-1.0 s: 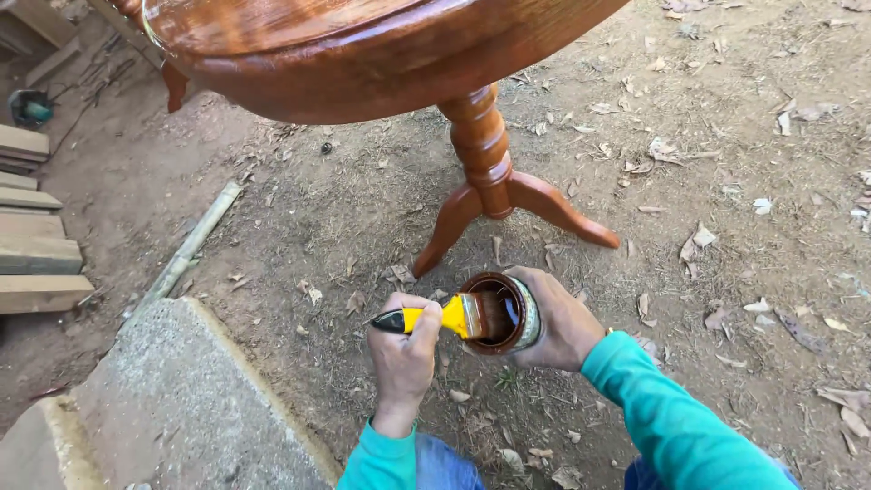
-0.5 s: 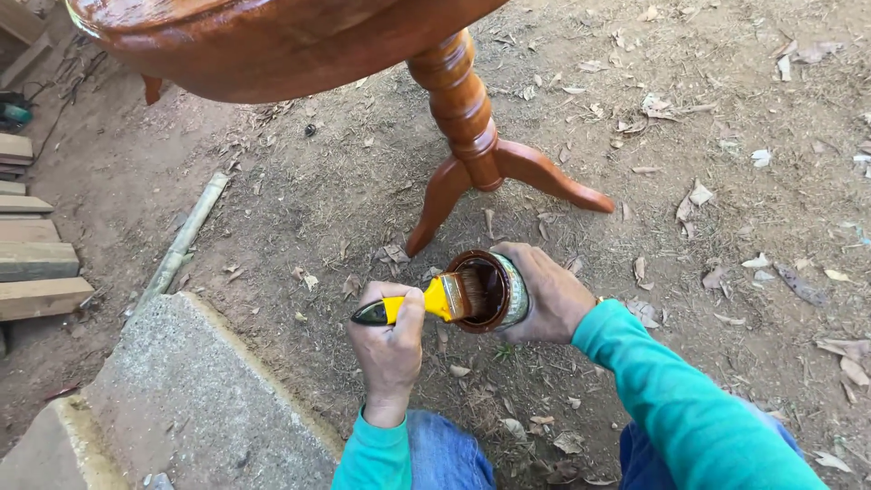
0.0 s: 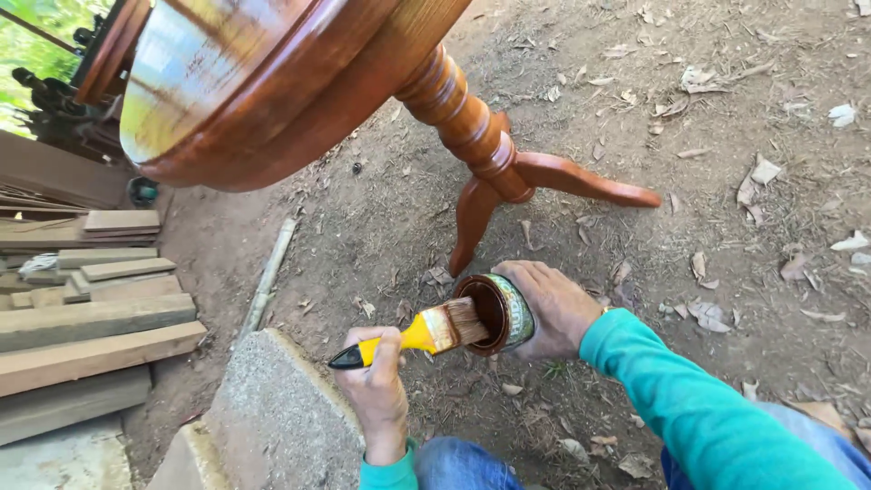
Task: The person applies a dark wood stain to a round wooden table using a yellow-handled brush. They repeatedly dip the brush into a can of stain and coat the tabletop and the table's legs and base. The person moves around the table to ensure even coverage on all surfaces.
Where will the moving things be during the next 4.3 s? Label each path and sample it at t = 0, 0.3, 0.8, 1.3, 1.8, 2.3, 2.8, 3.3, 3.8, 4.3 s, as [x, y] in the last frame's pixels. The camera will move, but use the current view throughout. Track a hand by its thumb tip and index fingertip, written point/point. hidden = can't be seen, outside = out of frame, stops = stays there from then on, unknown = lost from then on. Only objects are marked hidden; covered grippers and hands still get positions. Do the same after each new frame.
yellow-handled paintbrush: [412, 338] [398, 337] [399, 344] [370, 361] [230, 333] [181, 271] [337, 223] [459, 152] [119, 300] [168, 266]
can of wood stain: [493, 314] [501, 307] [510, 302] [512, 300] [534, 291] [522, 293] [533, 303] [574, 311] [536, 295] [546, 299]
left hand: [392, 335]/[395, 335] [377, 341]/[382, 341] [379, 346]/[384, 346] [351, 367]/[357, 361] [252, 355]/[217, 348] [205, 285]/[194, 281] [377, 272]/[364, 281] [519, 195]/[496, 184] [144, 312]/[140, 307] [180, 283]/[169, 274]
right hand: [523, 352]/[495, 273] [530, 349]/[504, 266] [541, 343]/[514, 264] [532, 352]/[514, 263] [539, 339]/[530, 246] [537, 344]/[529, 260] [546, 359]/[533, 257] [557, 355]/[538, 268] [561, 346]/[544, 256] [563, 351]/[549, 263]

